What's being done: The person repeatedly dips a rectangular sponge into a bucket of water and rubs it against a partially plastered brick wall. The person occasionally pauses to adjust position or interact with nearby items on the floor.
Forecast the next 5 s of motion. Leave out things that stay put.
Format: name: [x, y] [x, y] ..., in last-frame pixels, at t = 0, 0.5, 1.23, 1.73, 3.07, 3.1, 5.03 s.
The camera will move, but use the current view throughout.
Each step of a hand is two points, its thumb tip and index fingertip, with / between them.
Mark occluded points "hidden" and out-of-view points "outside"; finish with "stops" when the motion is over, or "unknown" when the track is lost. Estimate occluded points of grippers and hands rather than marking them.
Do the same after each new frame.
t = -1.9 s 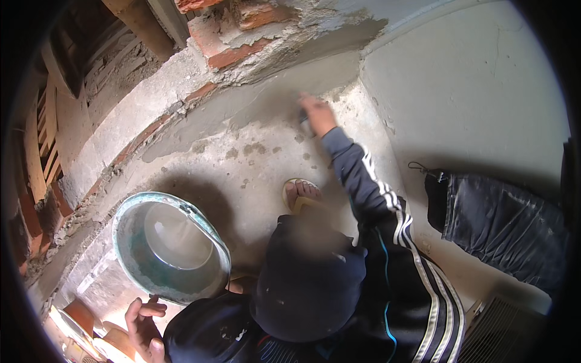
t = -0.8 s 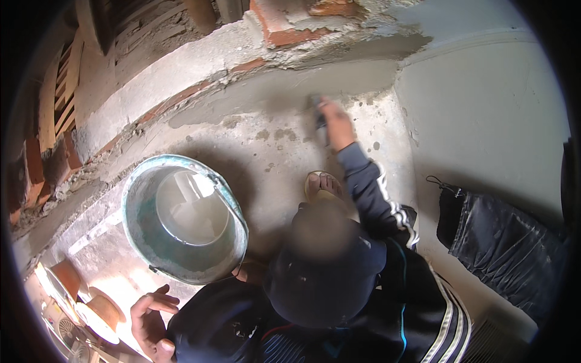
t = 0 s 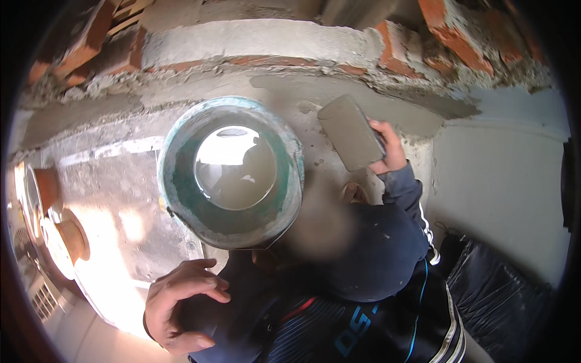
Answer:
rectangular sponge: [350, 132] [222, 164] hidden hidden hidden hidden hidden
left hand: [218, 352]/[208, 280] [200, 338]/[207, 273] [216, 194]/[201, 172] [220, 199]/[214, 190] [230, 178]/[219, 163] [231, 178]/[220, 162] [195, 163]/[202, 161]
right hand: [375, 123]/[350, 114] [230, 163]/[227, 150] [220, 166]/[218, 158] [227, 185]/[225, 179] [346, 238]/[349, 205] [351, 241]/[356, 208] [209, 191]/[199, 163]

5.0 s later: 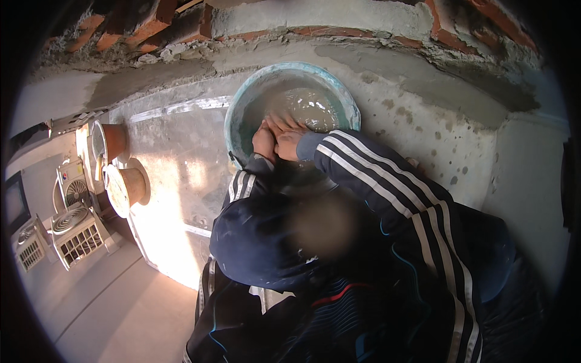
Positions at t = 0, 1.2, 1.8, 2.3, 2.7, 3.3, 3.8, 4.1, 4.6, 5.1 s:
rectangular sponge: hidden [283, 122] [284, 128] [298, 145] [295, 140] stops
empty cement-stained orange bucket: [125, 188] [125, 188] [125, 188] [125, 188] [122, 189] [136, 220] [184, 285] stops
orange mortar bucket with trowel: [109, 142] [109, 142] [109, 142] [109, 142] [109, 142] [109, 142] [109, 142] [109, 142] [101, 149] [112, 159]
left hand: [264, 120]/[272, 121] [269, 125]/[273, 126] [269, 137]/[265, 124] [170, 211]/[178, 204] [128, 203]/[142, 202] [142, 235]/[144, 233] [198, 293]/[196, 291] [170, 234]/[178, 230] [106, 159]/[111, 155] [114, 174]/[118, 171]
right hand: [274, 146]/[269, 121] [281, 135]/[294, 111] [293, 136]/[282, 128] [278, 134]/[281, 129] [254, 52]/[257, 52] [242, 62]/[242, 53] [239, 67]/[236, 59] [242, 65]/[239, 57] [247, 67]/[249, 59] [242, 70]/[245, 63]

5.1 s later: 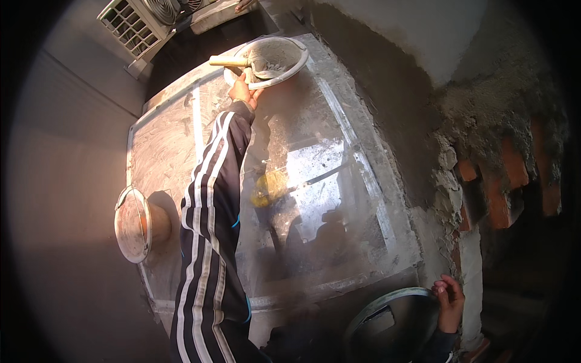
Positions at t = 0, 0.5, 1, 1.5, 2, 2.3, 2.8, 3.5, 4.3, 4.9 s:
teal water bucket: [392, 327] [392, 327] [392, 327] [392, 327] [392, 327] [392, 327] [385, 330] outside stops
orange mortar bucket with trowel: [268, 66] [241, 125] [204, 314] [200, 340] outside outside stops
left hand: [243, 73]/[246, 76] [219, 130]/[225, 129] [184, 327]/[185, 328] [199, 356]/[199, 354] outside [253, 344]/[252, 334] [354, 316]/[337, 314] outside outside unknown
right hand: [441, 288]/[442, 279] [454, 286]/[454, 274] [461, 322]/[463, 310] [441, 306]/[440, 292] [440, 313]/[436, 297] [440, 315]/[439, 299] [428, 319]/[429, 306] outside unknown

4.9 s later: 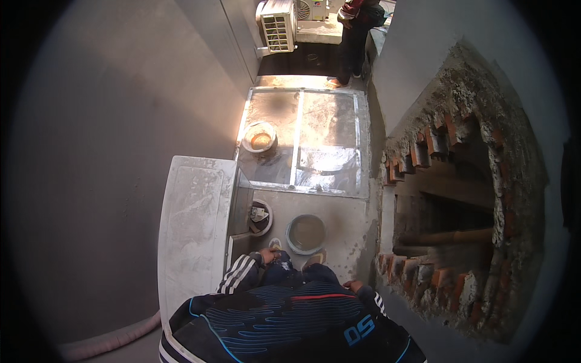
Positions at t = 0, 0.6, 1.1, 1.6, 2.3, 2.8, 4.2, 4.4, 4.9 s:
left hand: [281, 255]/[277, 253] [294, 262]/[299, 248] [285, 271]/[282, 257] [279, 273]/[276, 261] [279, 275]/[277, 262] [277, 273]/[274, 260] [274, 271]/[272, 260] [279, 271]/[278, 260] [273, 250]/[272, 242]
right hand: [344, 284]/[340, 284] [350, 289]/[349, 289] [333, 297]/[332, 296] [325, 299]/[324, 296] [325, 294]/[325, 297] [317, 297]/[321, 297] [323, 292]/[324, 293] [328, 292]/[328, 293] [323, 289]/[326, 291]

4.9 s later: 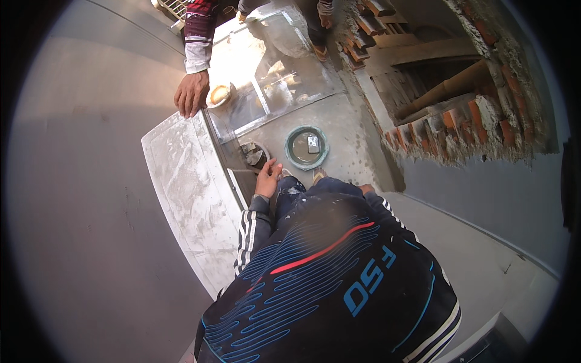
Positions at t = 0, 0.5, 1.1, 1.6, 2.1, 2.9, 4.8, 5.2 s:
left hand: [280, 166]/[277, 160] [287, 168]/[281, 166] [289, 167]/[282, 162] [288, 171]/[281, 166] [286, 172]/[280, 167] [286, 171]/[279, 167] [308, 169]/[305, 172] [304, 173]/[303, 183]

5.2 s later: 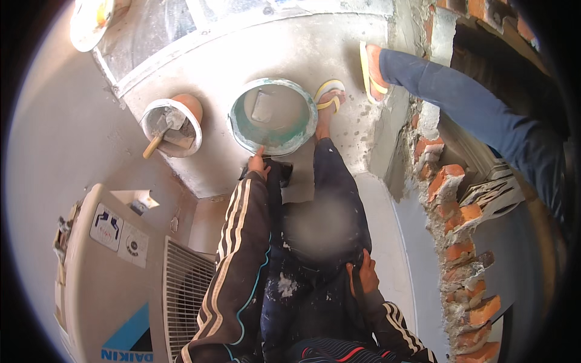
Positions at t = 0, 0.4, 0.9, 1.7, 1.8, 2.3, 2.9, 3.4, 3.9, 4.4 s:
rectangular sponge: [262, 106] [262, 106] [262, 106] [262, 106] [262, 106] [262, 106] [304, 68] [341, 39] [352, 65] [354, 59]
teal water bucket: [273, 117] [273, 119] [305, 109] [377, 72] [374, 70] stops
left hand: [261, 147]/[257, 153] [253, 159]/[257, 162] [302, 129]/[300, 130] [378, 94]/[368, 91] [362, 87]/[352, 80] [348, 84]/[344, 55] [368, 84]/[371, 55] [354, 88]/[357, 56] unknown
right hand: [349, 266]/[367, 251] [337, 267]/[355, 253] [328, 264]/[345, 251] [332, 260]/[349, 246] [335, 252]/[356, 240] [373, 77]/[384, 68] [351, 48]/[356, 40] [378, 92]/[390, 87] [383, 102]/[391, 88] [369, 83]/[383, 76]

